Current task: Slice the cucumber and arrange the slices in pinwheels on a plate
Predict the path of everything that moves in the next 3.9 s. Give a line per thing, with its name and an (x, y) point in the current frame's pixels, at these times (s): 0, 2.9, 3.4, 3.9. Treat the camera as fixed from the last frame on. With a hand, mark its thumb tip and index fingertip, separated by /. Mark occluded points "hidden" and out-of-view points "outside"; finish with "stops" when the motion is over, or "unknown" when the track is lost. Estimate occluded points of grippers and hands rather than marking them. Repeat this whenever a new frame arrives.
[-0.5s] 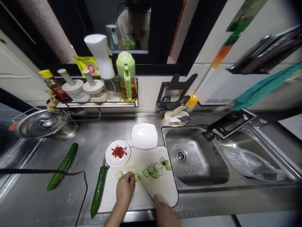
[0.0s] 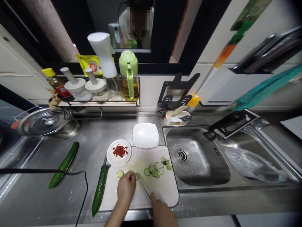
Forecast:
kitchen knife: (145, 190) hidden (151, 194) (151, 194)
thin cucumber slice: (137, 177) (121, 174) stops
thin cucumber slice: hidden (148, 173) (147, 173) (136, 178)
left hand: (133, 175)/(135, 177) (145, 172)/(148, 173) (143, 173)/(147, 171) (132, 178)/(134, 179)

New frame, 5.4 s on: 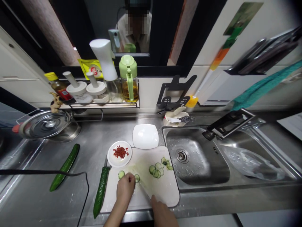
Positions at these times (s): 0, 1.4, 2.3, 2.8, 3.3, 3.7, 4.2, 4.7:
kitchen knife: (146, 191) (149, 193) (153, 197) (150, 194) (149, 193) (149, 191) stops
thin cucumber slice: (137, 178) (121, 175) stops
thin cucumber slice: hidden hidden hidden (147, 171) (138, 177) stops
left hand: (132, 177)/(134, 181) (139, 172)/(140, 169) (152, 174)/(155, 173) (145, 172)/(147, 173) (134, 176)/(136, 177) stops
right hand: (162, 214)/(152, 197) (170, 223)/(158, 202) (170, 223)/(158, 203) (166, 223)/(157, 204) (169, 224)/(158, 203) (169, 214)/(157, 196) (161, 207)/(154, 193) unknown

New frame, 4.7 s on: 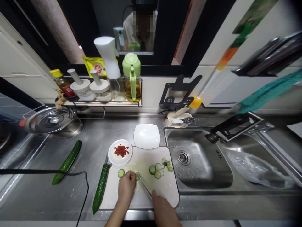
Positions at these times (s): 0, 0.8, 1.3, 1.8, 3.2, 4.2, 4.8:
thin cucumber slice: (137, 176) (137, 176) (129, 175) (121, 173) stops
thin cucumber slice: hidden hidden hidden hidden (151, 169) (138, 177) (139, 177)
left hand: (133, 174)/(136, 178) (133, 175)/(135, 178) (126, 175)/(128, 176) (117, 174)/(118, 172) (146, 170)/(149, 169) (134, 176)/(136, 179) (134, 175)/(136, 179)

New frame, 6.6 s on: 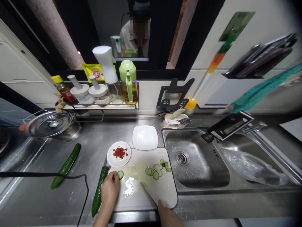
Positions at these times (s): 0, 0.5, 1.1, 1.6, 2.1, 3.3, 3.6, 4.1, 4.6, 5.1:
kitchen knife: (149, 194) (149, 194) (150, 194) (150, 194) (150, 193) (146, 189) (145, 187) (148, 193) stops
thin cucumber slice: hidden hidden hidden (148, 173) (139, 177) (137, 177) (137, 177) (137, 177) (122, 174) (120, 175)
left hand: (117, 175)/(117, 173) (137, 171)/(139, 165) (146, 172)/(150, 168) (145, 173)/(148, 172) (135, 176)/(136, 179) (133, 175)/(135, 177) (132, 175)/(134, 178) (134, 175)/(135, 179) (119, 175)/(120, 176) (116, 175)/(117, 173)
right hand: (168, 222)/(157, 202) (165, 226)/(155, 203) (165, 226)/(157, 204) (165, 224)/(156, 204) (171, 223)/(159, 203) (161, 205)/(152, 192) (159, 203)/(151, 191) (166, 217)/(156, 200) stops

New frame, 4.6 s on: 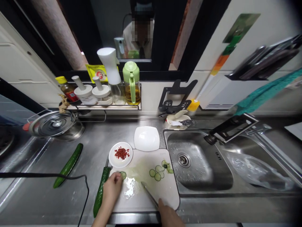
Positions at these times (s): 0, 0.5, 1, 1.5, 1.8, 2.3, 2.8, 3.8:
thin cucumber slice: (152, 173) (152, 173) (152, 173) (153, 173) (152, 174) (140, 179) stops
left hand: (120, 176)/(121, 177) (118, 176)/(119, 174) (147, 172)/(150, 167) (150, 173)/(153, 171) (149, 172)/(151, 172) (136, 177)/(137, 180) stops
right hand: (169, 220)/(158, 200) (170, 220)/(158, 200) (170, 219)/(159, 202) (169, 218)/(160, 202) (170, 219)/(159, 203) (174, 223)/(161, 203) (165, 213)/(155, 196) (158, 219)/(152, 198)

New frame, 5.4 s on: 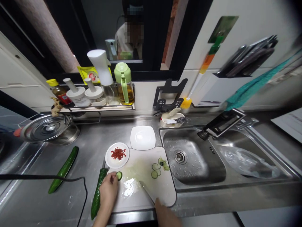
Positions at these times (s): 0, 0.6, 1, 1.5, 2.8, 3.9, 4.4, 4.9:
kitchen knife: hidden (152, 198) (151, 198) (150, 195) (144, 186) (147, 193) stops
thin cucumber slice: (154, 174) (154, 174) (154, 174) (150, 172) (136, 176) (136, 177) (120, 175) (119, 175)
left hand: (116, 176)/(117, 174) (151, 175)/(152, 173) (151, 175)/(153, 174) (147, 173)/(148, 173) (131, 175)/(133, 179) (132, 175)/(134, 179) (117, 176)/(119, 176) (114, 175)/(115, 175)

